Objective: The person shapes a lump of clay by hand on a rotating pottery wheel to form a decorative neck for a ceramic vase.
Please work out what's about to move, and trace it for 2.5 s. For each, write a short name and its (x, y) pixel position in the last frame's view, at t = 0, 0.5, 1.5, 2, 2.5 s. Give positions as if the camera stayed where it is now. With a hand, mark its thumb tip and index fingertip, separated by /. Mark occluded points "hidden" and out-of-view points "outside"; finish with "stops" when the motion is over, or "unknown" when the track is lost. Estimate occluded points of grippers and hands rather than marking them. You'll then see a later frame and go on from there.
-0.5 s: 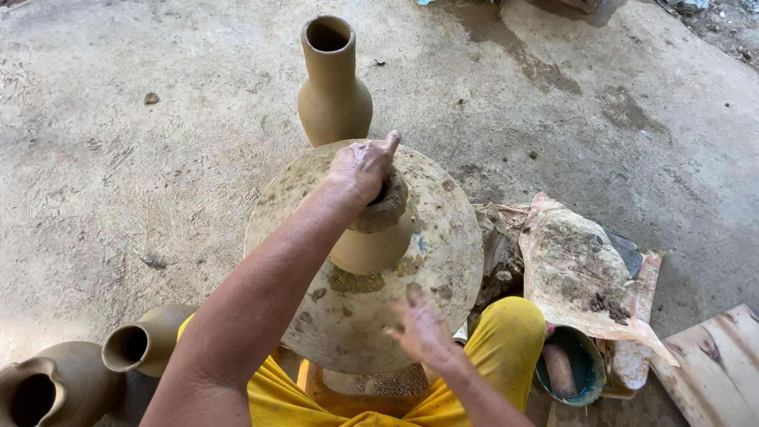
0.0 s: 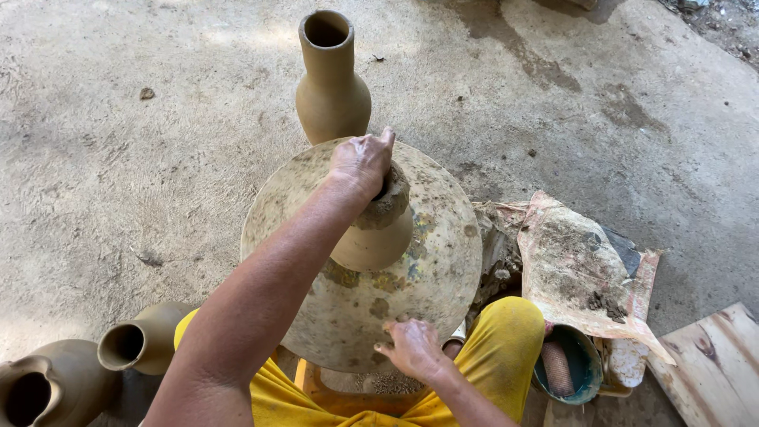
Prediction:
left hand: (371, 162)/(385, 127) (370, 160)/(388, 129) (373, 170)/(401, 123) (369, 159)/(361, 115) (245, 220)/(243, 201)
right hand: (376, 350)/(387, 330) (361, 352)/(368, 328) (402, 330)/(410, 302) (445, 228)/(440, 209) (552, 272)/(570, 254)

